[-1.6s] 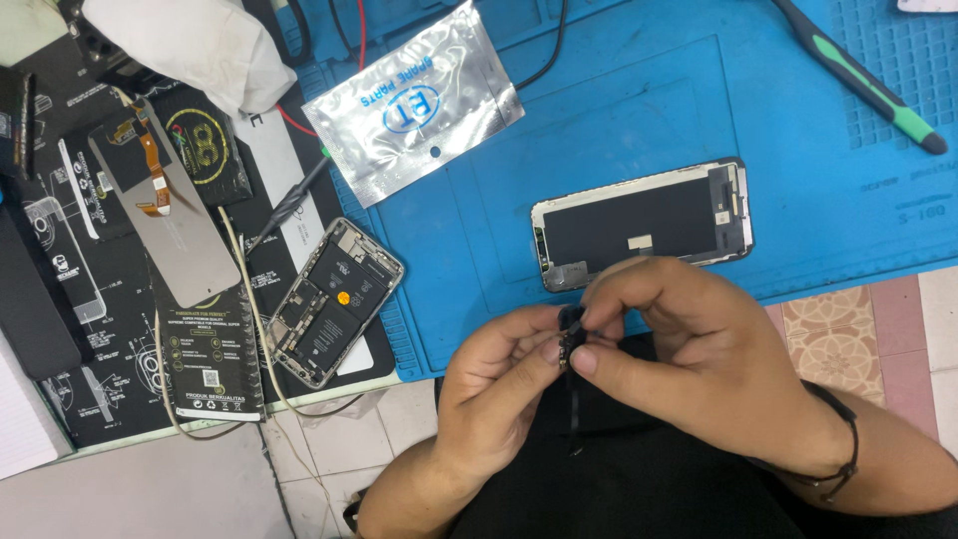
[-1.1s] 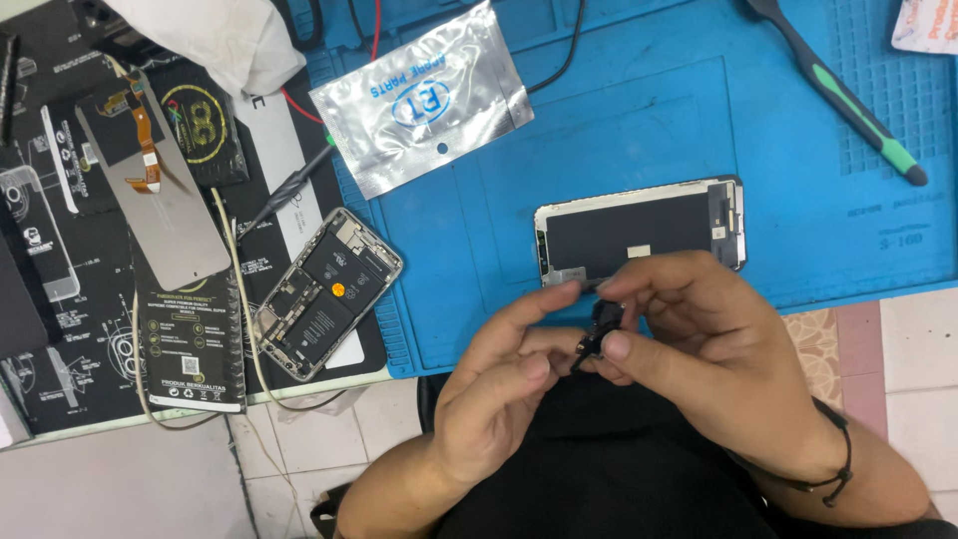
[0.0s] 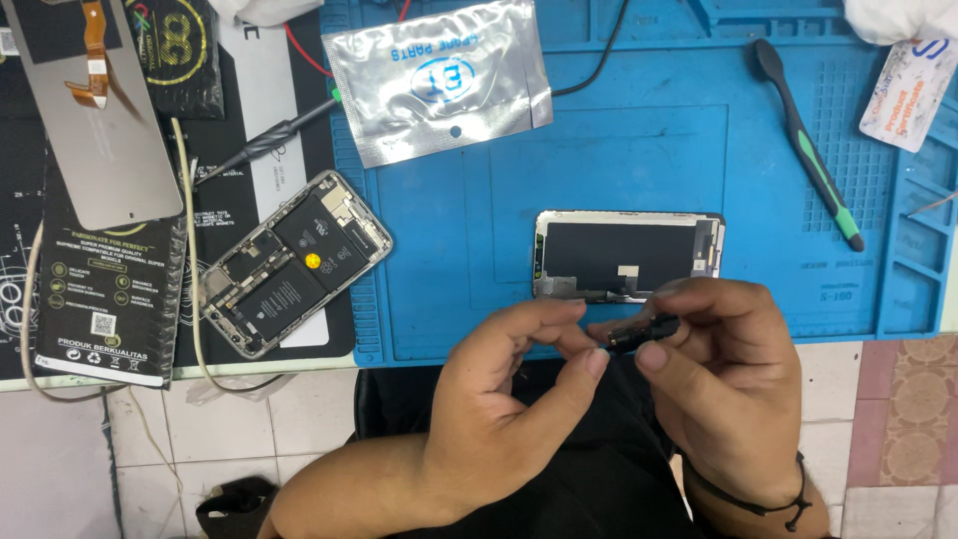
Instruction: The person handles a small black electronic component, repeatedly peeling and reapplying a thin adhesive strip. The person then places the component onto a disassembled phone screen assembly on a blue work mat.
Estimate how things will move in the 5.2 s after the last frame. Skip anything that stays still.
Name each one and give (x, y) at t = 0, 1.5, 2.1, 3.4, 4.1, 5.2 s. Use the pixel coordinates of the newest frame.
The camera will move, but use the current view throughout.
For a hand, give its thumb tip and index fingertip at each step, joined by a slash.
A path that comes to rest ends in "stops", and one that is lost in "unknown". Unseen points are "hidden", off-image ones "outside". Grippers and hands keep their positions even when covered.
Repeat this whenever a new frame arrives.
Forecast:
small black earpiece component with flex cable: (635, 334) (661, 332) (668, 357) (645, 341) (651, 339) (692, 311)
left hand: (594, 368)/(582, 308) (617, 367)/(604, 308) (620, 386)/(604, 343) (616, 362)/(589, 299) (623, 376)/(593, 302) (646, 394)/(619, 250)
right hand: (653, 351)/(675, 308) (675, 345)/(701, 303) (682, 366)/(723, 325) (668, 356)/(701, 314) (673, 347)/(700, 318) (720, 321)/(742, 299)

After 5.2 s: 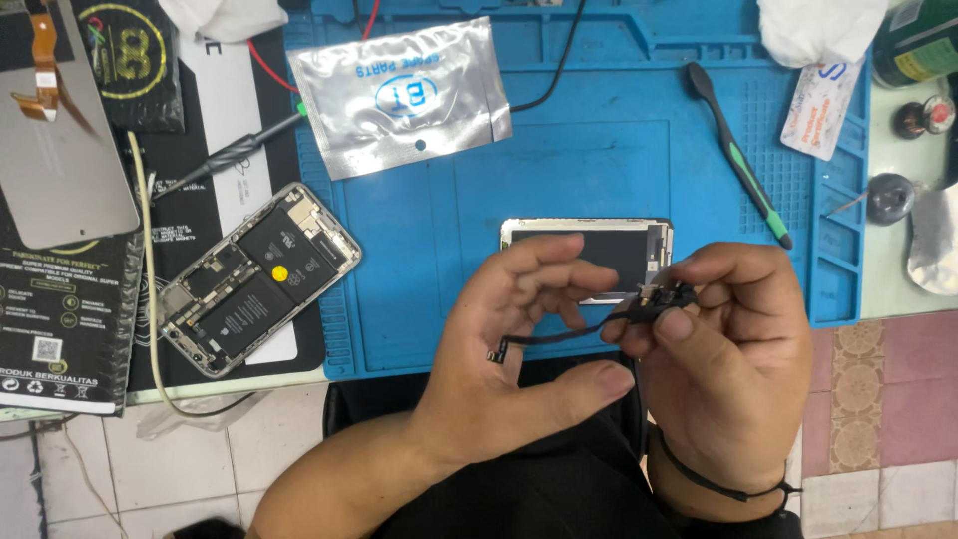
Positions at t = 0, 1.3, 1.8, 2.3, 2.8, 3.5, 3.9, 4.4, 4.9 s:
small black earpiece component with flex cable: (650, 304) (605, 315) (569, 301) (610, 311) (556, 246) (542, 248) (544, 250) (539, 249) (530, 246)
left hand: (613, 383)/(581, 249) (586, 330)/(579, 317) (557, 320)/(554, 309) (589, 377)/(562, 316) (535, 348)/(441, 233) (554, 351)/(470, 232) (553, 350)/(472, 234) (556, 351)/(480, 238) (554, 348)/(480, 236)
right hand: (675, 312)/(693, 291) (637, 342)/(678, 292) (598, 334)/(608, 283) (621, 324)/(633, 282) (570, 264)/(564, 233) (566, 250)/(549, 230) (569, 256)/(552, 229) (558, 258)/(541, 227) (559, 260)/(549, 226)

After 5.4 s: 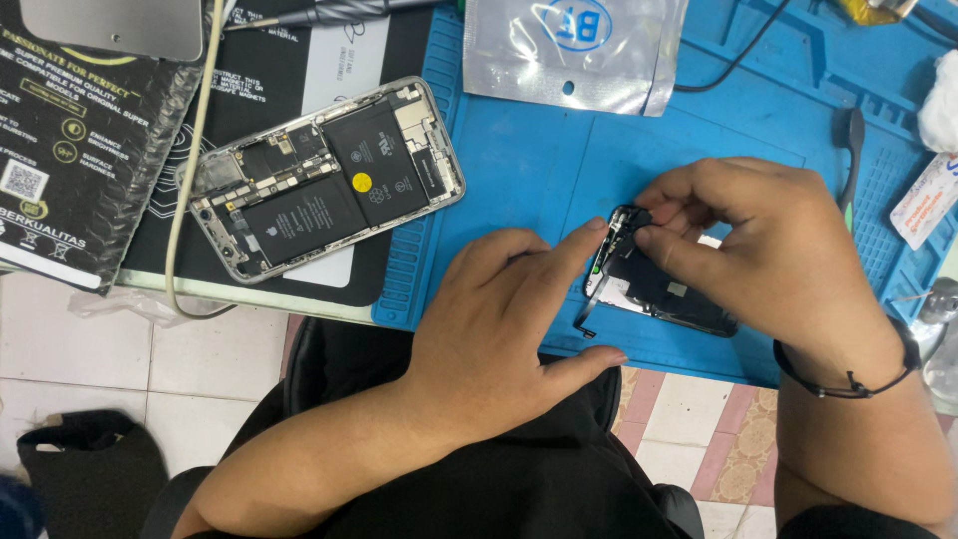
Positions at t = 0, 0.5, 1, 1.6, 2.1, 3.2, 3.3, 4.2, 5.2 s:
small black earpiece component with flex cable: (626, 232) (625, 232) (623, 232) (625, 232) (625, 232) (629, 235) (630, 235) (662, 284) (692, 411)
left hand: (615, 361)/(597, 223) (615, 371)/(601, 224) (616, 367)/(603, 221) (620, 364)/(605, 225) (619, 367)/(606, 226) (616, 368)/(605, 227) (617, 368)/(602, 225) (639, 341)/(615, 218) (678, 429)/(688, 403)
right hand: (644, 244)/(651, 203) (643, 244)/(647, 206) (639, 245)/(642, 206) (640, 245)/(643, 206) (642, 247)/(645, 209) (653, 255)/(644, 215) (657, 254)/(649, 218) (691, 295)/(702, 251) (697, 425)/(735, 394)

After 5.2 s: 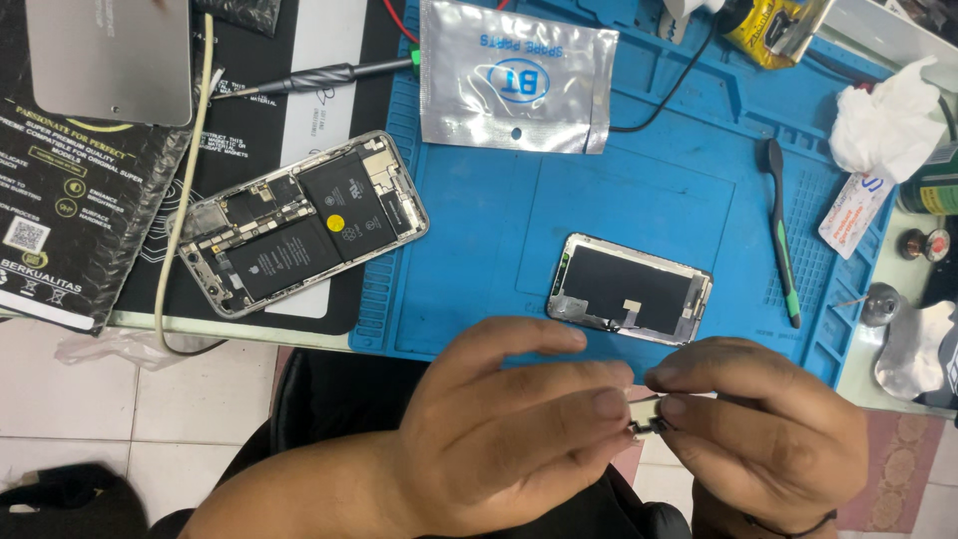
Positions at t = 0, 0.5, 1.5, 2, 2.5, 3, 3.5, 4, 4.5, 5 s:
small black earpiece component with flex cable: (645, 415) (644, 446) (610, 398) (605, 392) (597, 378) (594, 369) (590, 363) (603, 359) (599, 365) (599, 346)
left hand: (632, 432)/(625, 400) (596, 417)/(604, 380) (597, 421)/(588, 396) (597, 420)/(584, 394) (588, 407)/(579, 384) (582, 399)/(578, 376) (578, 391)/(577, 377) (578, 398)/(595, 346) (583, 389)/(588, 366) (574, 377)/(581, 357)
right hand: (658, 431)/(686, 398) (652, 449)/(683, 442) (618, 411)/(650, 390) (616, 398)/(643, 378) (611, 387)/(639, 371) (609, 372)/(630, 355) (609, 373)/(624, 349) (629, 366)/(615, 338) (623, 362)/(597, 347) (609, 379)/(626, 334)

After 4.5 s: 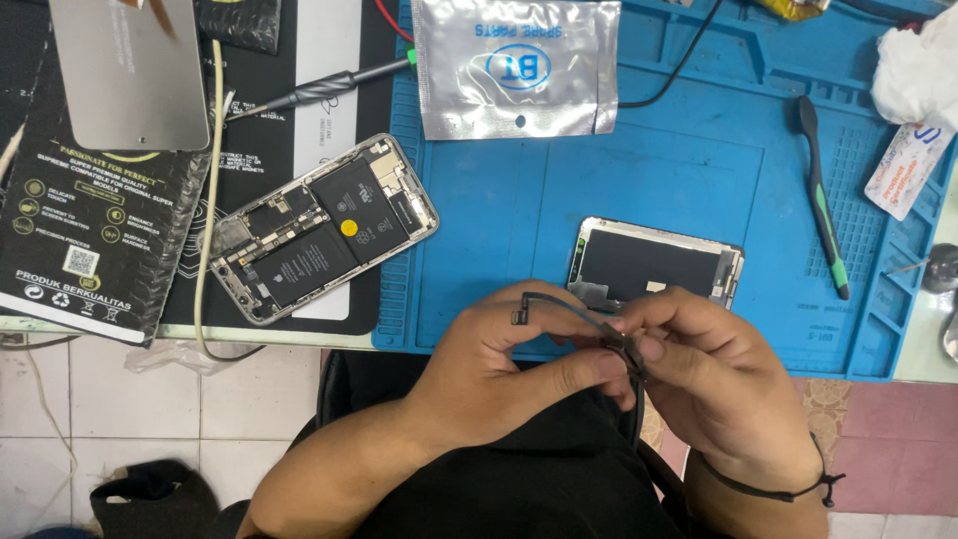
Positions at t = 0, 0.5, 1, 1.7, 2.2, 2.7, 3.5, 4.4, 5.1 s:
small black earpiece component with flex cable: (626, 349) (624, 329) (619, 332) (615, 328) (608, 327) (608, 343) (605, 348) (599, 341) (598, 354)
left hand: (607, 374)/(612, 351) (598, 363)/(604, 342) (582, 340)/(593, 334) (577, 329)/(588, 328) (571, 332)/(592, 306) (578, 332)/(599, 316) (588, 341)/(601, 340) (581, 343)/(591, 345) (581, 350)/(583, 336)
right hand: (652, 345)/(624, 331) (637, 363)/(653, 316) (623, 359)/(650, 337) (622, 358)/(650, 325) (625, 346)/(643, 330) (628, 360)/(642, 340) (610, 369)/(631, 349) (610, 358)/(625, 335) (621, 369)/(628, 336)

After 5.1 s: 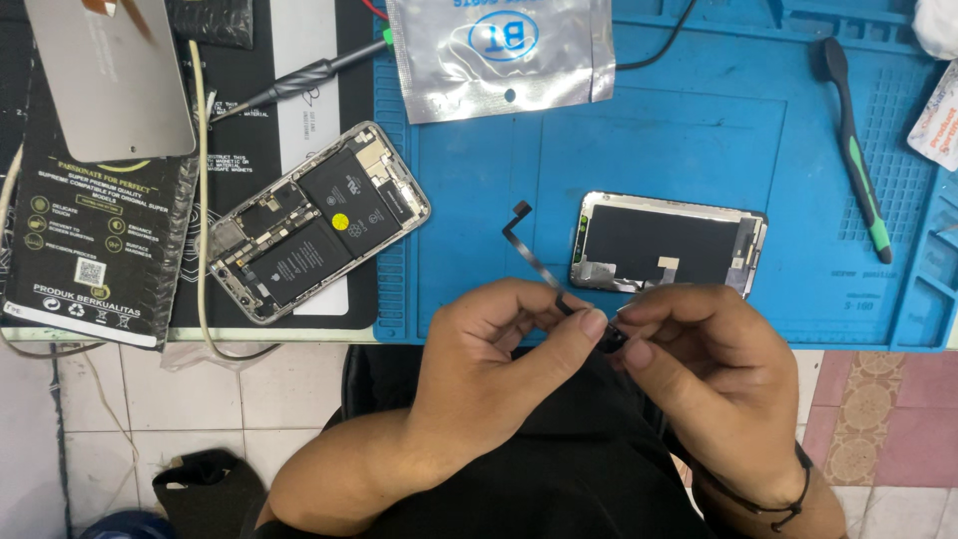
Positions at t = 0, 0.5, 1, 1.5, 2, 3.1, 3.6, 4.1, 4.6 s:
small black earpiece component with flex cable: (609, 335) (608, 326) (626, 313) (628, 297) (639, 336) (698, 319) (720, 415) (694, 406) (683, 350)
left hand: (589, 332)/(590, 318) (579, 321)/(597, 310) (616, 308)/(578, 201) (613, 291)/(544, 186) (626, 350)/(572, 202) (694, 351)/(722, 263) (662, 452)/(696, 419) (680, 417)/(751, 425) (648, 380)/(613, 193)
right hand: (635, 350)/(642, 314) (631, 331)/(640, 302) (653, 316)/(656, 292) (638, 336)/(649, 273) (657, 344)/(683, 291) (678, 364)/(700, 302) (682, 455)/(727, 432) (675, 431)/(710, 402) (667, 380)/(718, 282)

